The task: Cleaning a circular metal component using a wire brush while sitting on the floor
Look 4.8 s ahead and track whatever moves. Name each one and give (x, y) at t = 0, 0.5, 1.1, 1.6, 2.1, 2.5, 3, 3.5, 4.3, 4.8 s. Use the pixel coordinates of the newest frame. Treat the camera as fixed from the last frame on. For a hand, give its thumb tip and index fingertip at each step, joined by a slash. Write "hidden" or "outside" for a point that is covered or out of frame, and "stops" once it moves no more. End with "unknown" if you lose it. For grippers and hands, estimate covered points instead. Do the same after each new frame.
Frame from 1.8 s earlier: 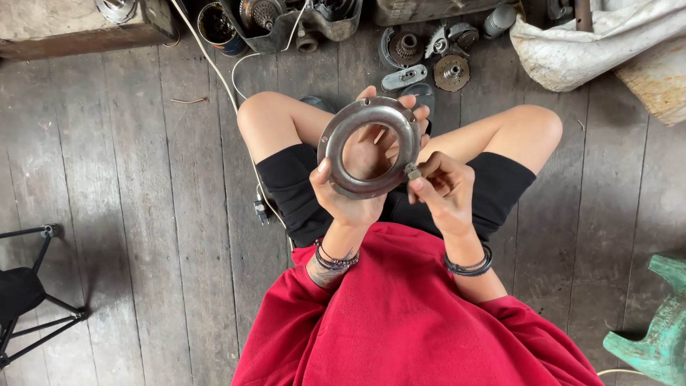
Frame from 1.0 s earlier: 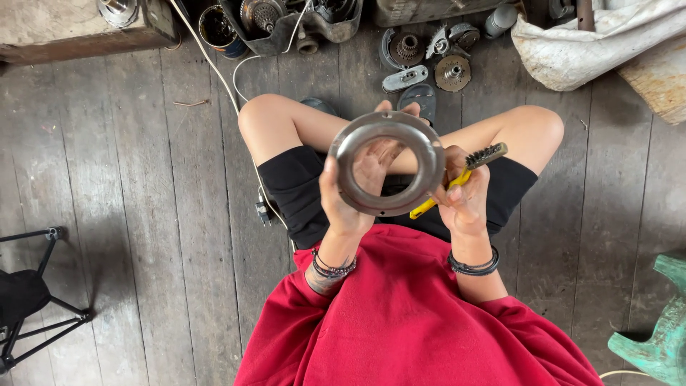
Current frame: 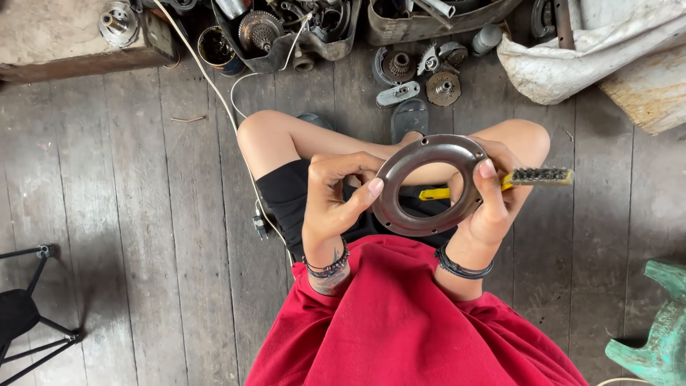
circular metal ring plate: (430, 186) (431, 187) (419, 180) (408, 184) (342, 186) (382, 170) (412, 166) (412, 178) (396, 174) (413, 179)
yellow-handled wire brush: (502, 183) (503, 183) (491, 184) (477, 186) (434, 174) (466, 169) (493, 176) (491, 178) (448, 161) (441, 166)
left hand: (383, 178)/(388, 187) (380, 178)/(395, 181) (396, 156)/(399, 159) (418, 162)/(395, 163) (312, 133)/(361, 149) (331, 152)/(391, 119) (377, 155)/(394, 132) (340, 186)/(402, 143) (346, 218)/(425, 112) (382, 229)/(443, 133)
right hand: (483, 168)/(471, 148) (485, 169)/(473, 149) (472, 165)/(454, 143) (463, 184)/(425, 150) (395, 182)/(398, 190) (430, 165)/(429, 170) (465, 161)/(459, 160) (463, 161)/(457, 155) (454, 160)/(454, 157) (438, 164)/(445, 157)

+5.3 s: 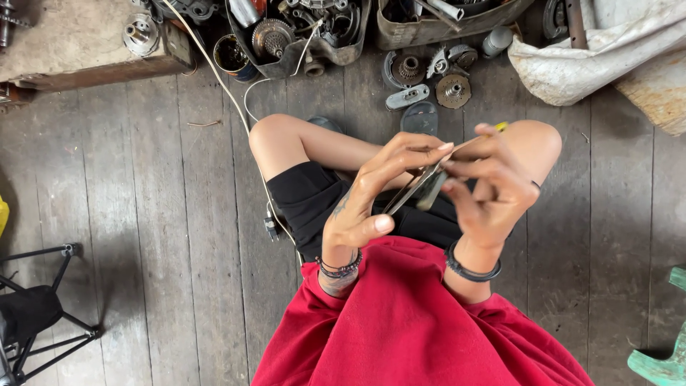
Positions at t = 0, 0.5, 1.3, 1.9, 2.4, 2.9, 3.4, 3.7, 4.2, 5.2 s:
circular metal ring plate: (414, 188) (403, 180) (414, 177) (399, 182) (407, 184) (397, 208) (353, 180) (359, 182) (375, 152) (411, 166)
yellow-handled wire brush: (459, 168) (460, 164) (427, 208) (417, 204) (426, 203) (412, 178) (435, 167) (431, 176) (438, 167) (422, 202)
left hand: (392, 221)/(443, 144) (391, 210)/(430, 149) (404, 216)/(444, 138) (389, 221)/(426, 138) (399, 235)/(435, 138) (408, 169)/(444, 127) (313, 131)/(330, 122) (304, 135)/(337, 111) (324, 185)/(362, 89) (401, 206)/(430, 119)
right hand: (435, 177)/(441, 168) (416, 183)/(433, 177) (438, 187)/(456, 168) (415, 202)/(432, 183) (419, 208)/(434, 192) (412, 197)/(426, 182) (404, 163)/(438, 119) (409, 170)/(433, 123) (427, 158)/(453, 124) (426, 198)/(454, 178)

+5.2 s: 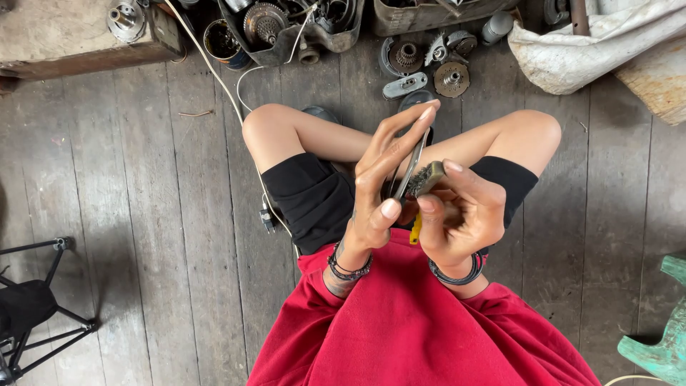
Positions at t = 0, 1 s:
yellow-handled wire brush: (421, 199) (417, 213)
right hand: (425, 195)/(454, 175) (422, 197)/(439, 169)

